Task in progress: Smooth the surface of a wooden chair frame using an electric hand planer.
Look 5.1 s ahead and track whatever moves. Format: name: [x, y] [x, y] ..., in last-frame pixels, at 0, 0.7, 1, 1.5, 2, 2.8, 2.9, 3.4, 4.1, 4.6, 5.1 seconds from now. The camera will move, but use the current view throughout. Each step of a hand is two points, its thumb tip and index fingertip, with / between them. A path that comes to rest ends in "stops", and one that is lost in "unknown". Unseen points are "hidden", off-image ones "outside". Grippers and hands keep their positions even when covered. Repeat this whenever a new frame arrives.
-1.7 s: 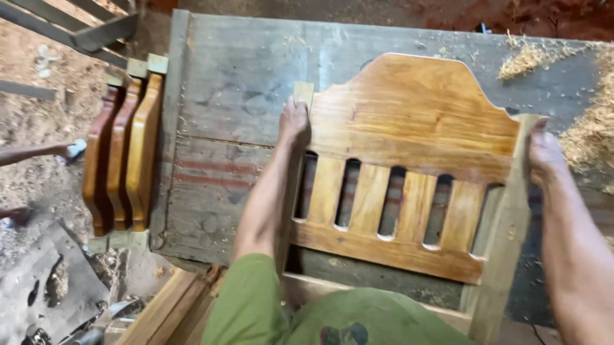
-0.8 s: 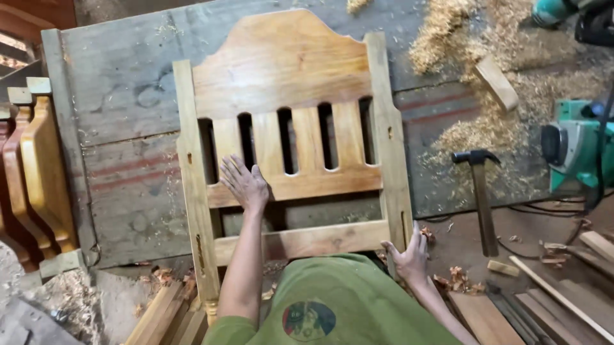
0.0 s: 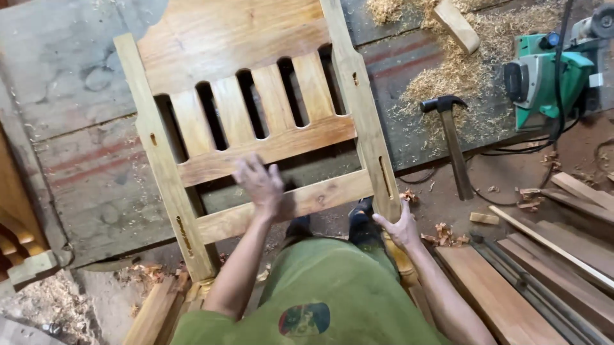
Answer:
green electric hand planer: [549, 81] [549, 81] [549, 81] [549, 81] [549, 81] [549, 81] [549, 81] [531, 84] [500, 278] [422, 263] [411, 248]
left hand: [277, 169]/[253, 154] [393, 166]/[358, 163] [394, 177]/[364, 166] [401, 196]/[374, 182] [395, 206]/[372, 189] [393, 206]/[371, 188] [389, 209]/[366, 191] [388, 201]/[366, 183] [338, 177]/[327, 189] [337, 176]/[318, 186] [335, 174]/[318, 185]
right hand: [373, 216]/[401, 195] [392, 219]/[385, 206] [446, 173]/[444, 168] [580, 71]/[571, 91] [576, 60]/[546, 72] [550, 88]/[593, 65] [576, 81]/[586, 80] [563, 64]/[536, 73] [547, 292]/[515, 281] [442, 286]/[423, 280] [425, 282]/[411, 276]

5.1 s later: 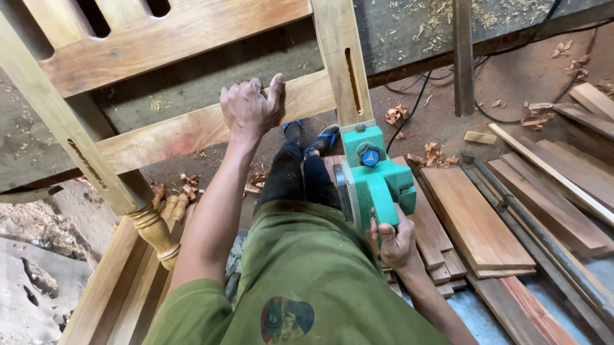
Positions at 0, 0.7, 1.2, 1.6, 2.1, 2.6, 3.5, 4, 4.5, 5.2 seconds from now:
green electric hand planer: [374, 182] [367, 146] [355, 113] [343, 77] [325, 15] outside outside outside outside hidden
right hand: [385, 226]/[372, 213] [377, 194]/[366, 186] [372, 164]/[360, 161] [365, 133]/[354, 135] [353, 89]/[345, 99] [343, 41]/[336, 60] outside outside outside outside

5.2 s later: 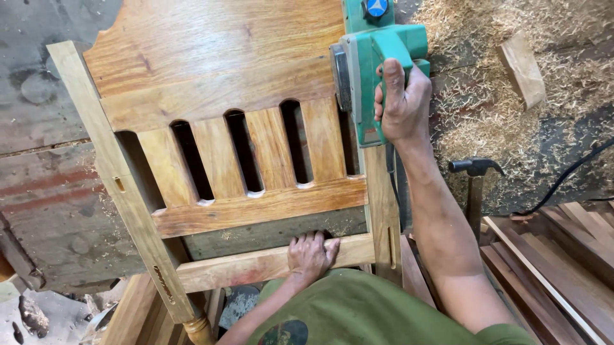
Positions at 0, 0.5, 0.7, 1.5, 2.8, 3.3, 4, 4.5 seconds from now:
green electric hand planer: [380, 62] [372, 30] [368, 24] [420, 12] [455, 323] [450, 335] [432, 285] [417, 252]
left hand: [339, 241]/[322, 239] [338, 241]/[321, 240] [336, 241]/[321, 240] [323, 243]/[313, 235] [383, 217]/[373, 187] [384, 274]/[386, 249] [390, 162]/[390, 132] [377, 82]/[372, 47]
right hand: [392, 60]/[378, 76] [382, 14]/[370, 35] outside/[367, 17] outside outside/[458, 322] outside/[449, 335] [451, 318]/[432, 291] [435, 286]/[412, 268]

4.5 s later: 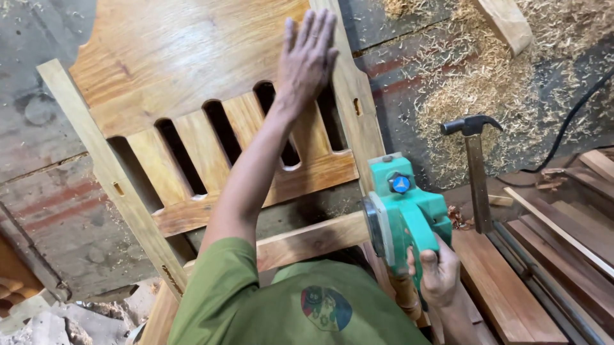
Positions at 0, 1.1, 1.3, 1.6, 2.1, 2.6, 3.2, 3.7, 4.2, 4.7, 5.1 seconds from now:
wooden chair frame with slatted back: [251, 182] [251, 182] [251, 182] [251, 182] [251, 182] [251, 182] [251, 182] [251, 182] [251, 182] [251, 182] [250, 142]
green electric hand planer: [408, 218] [376, 137] [373, 122] [369, 104] [360, 64] [348, 9] outside outside [489, 264] [481, 317] outside
left hand: [340, 51]/[331, 16] [288, 41]/[271, 10] [288, 41]/[272, 10] [287, 41]/[271, 10] [287, 42]/[272, 11] [287, 42]/[272, 11] [284, 42]/[269, 10] [285, 40]/[269, 7] [370, 91]/[357, 55] [376, 253]/[377, 227] [212, 300]/[187, 305]
right hand: [427, 250]/[407, 238] [383, 168]/[368, 171] [380, 155]/[366, 161] [375, 133]/[362, 140] [364, 84]/[351, 100] [348, 19]/[341, 62] outside outside [522, 297]/[489, 273] [508, 340]/[482, 315] outside

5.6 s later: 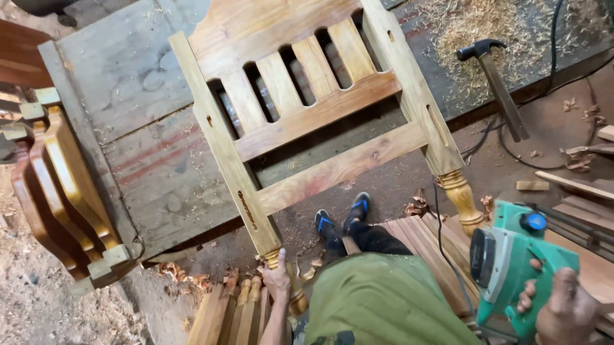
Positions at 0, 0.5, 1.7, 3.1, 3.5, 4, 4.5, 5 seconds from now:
wooden chair frame with slatted back: [312, 107] [316, 104] [336, 101] [331, 101] [344, 120] [342, 119] [356, 103] [382, 106]
green electric hand planer: [523, 264] [446, 238] [373, 239] [383, 273] [380, 277] [376, 262] [379, 250] [358, 242]
left hand: [281, 251]/[279, 261] [280, 253]/[283, 264] [269, 236]/[279, 236] [271, 124]/[264, 116] [283, 74]/[287, 82] [288, 60]/[290, 68] [296, 56]/[292, 67] [288, 208]/[278, 182]
right hand: [567, 263]/[537, 262] [471, 237]/[455, 241] [384, 247]/[379, 244] [391, 284]/[383, 279] [390, 289]/[382, 282] [390, 277]/[378, 271] [396, 262]/[386, 257] [375, 260]/[368, 250]

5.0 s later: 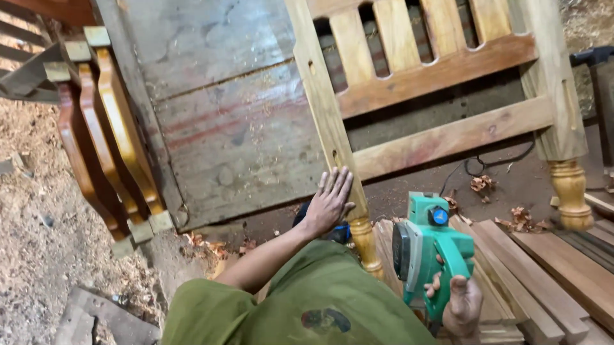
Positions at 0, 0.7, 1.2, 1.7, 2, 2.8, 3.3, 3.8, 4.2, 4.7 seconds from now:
green electric hand planer: [434, 251] [404, 284] [376, 253] [370, 234] [366, 224] [357, 187] [351, 166] [342, 138] [336, 117] [331, 94]
left hand: [354, 202]/[348, 173] [336, 149]/[331, 129] [274, 145]/[248, 129] stops
right hand: [460, 276]/[441, 259] [424, 313]/[408, 294] [384, 286]/[375, 278] [378, 266]/[369, 260] [375, 254]/[365, 250] [365, 211]/[357, 213] [359, 189]/[351, 193] [346, 157]/[342, 167] [340, 131]/[334, 143] [334, 106]/[329, 121]

